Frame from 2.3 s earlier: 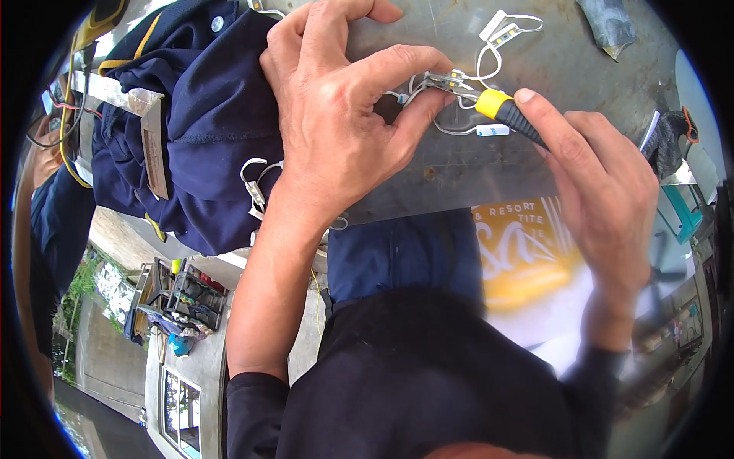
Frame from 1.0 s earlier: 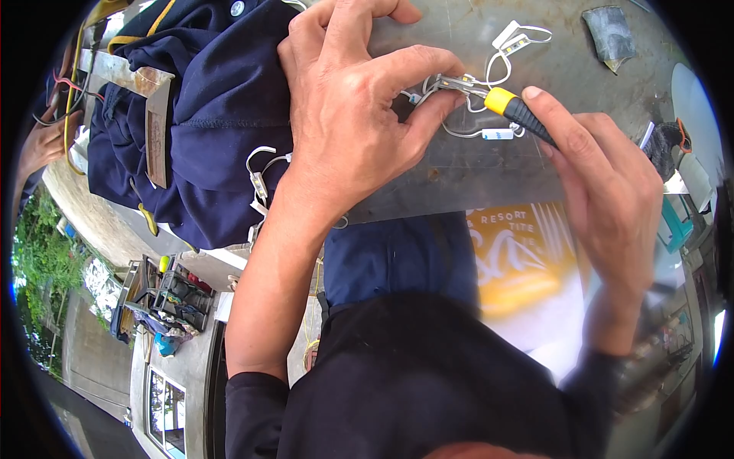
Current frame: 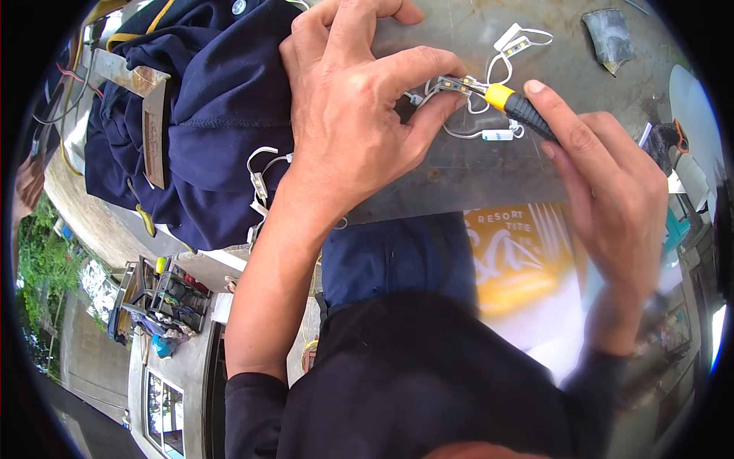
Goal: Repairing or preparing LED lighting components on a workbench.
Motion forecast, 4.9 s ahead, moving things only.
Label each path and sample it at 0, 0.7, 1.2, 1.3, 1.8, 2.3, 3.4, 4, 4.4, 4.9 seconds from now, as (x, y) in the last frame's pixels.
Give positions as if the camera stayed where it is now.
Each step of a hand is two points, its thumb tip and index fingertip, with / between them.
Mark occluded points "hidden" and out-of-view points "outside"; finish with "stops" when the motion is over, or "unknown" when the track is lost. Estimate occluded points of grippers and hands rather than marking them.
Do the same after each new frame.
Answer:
yellow and black utility knife: (525, 111) (521, 113) (518, 113) (520, 119) (538, 135) (540, 149) (499, 128) (490, 119) (486, 111) (490, 113)
white wired LED module string: (473, 93) (469, 92) (467, 91) (468, 91) (464, 93) (449, 83) (440, 85) stops
left hand: (431, 92)/(448, 66) (432, 93)/(447, 65) (429, 96)/(443, 65) (422, 100)/(441, 67) (432, 99)/(439, 67) (417, 82)/(429, 59) (404, 94)/(430, 58) (404, 91)/(435, 57) (399, 84)/(428, 55) (397, 81)/(431, 54)

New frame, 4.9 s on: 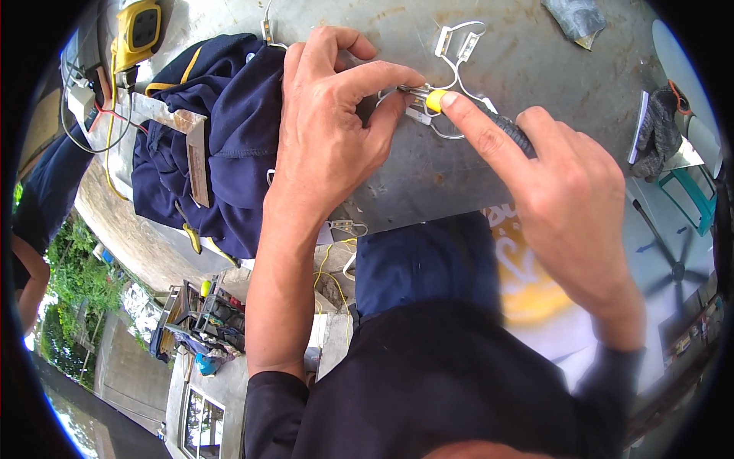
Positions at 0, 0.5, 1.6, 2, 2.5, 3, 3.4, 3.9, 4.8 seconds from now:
yellow and black utility knife: (473, 115) (477, 115) (514, 135) (542, 161) (544, 126) (529, 113) (532, 87) (476, 59) (425, 39)
white wired LED module string: (427, 101) (429, 100) (432, 99) (433, 98) (449, 111) (436, 104) (429, 111) (430, 91) (398, 48)
right hand: (518, 162)/(456, 100) (519, 162)/(458, 98) (552, 178)/(492, 113) (557, 197)/(539, 141) (487, 154)/(509, 158) (461, 132)/(478, 119) (474, 120)/(493, 99) (474, 114)/(479, 81) (414, 94)/(422, 63)

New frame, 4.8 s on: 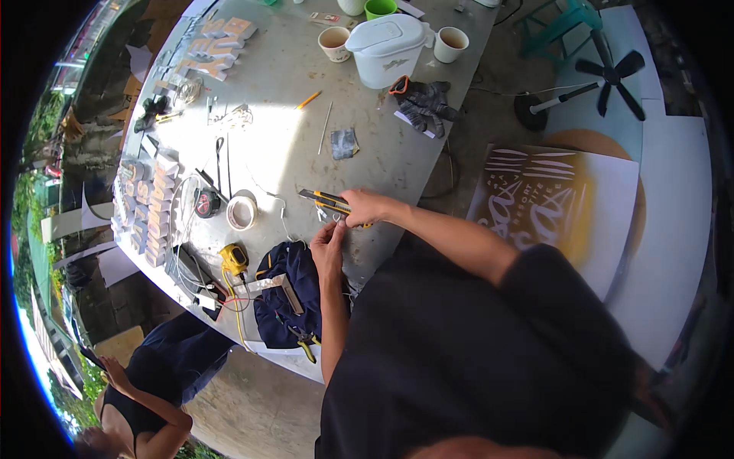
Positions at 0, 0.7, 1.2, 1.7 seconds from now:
left hand: (340, 222)/(340, 222) (340, 217)/(340, 219) (338, 220)/(336, 227) (345, 225)/(328, 212)

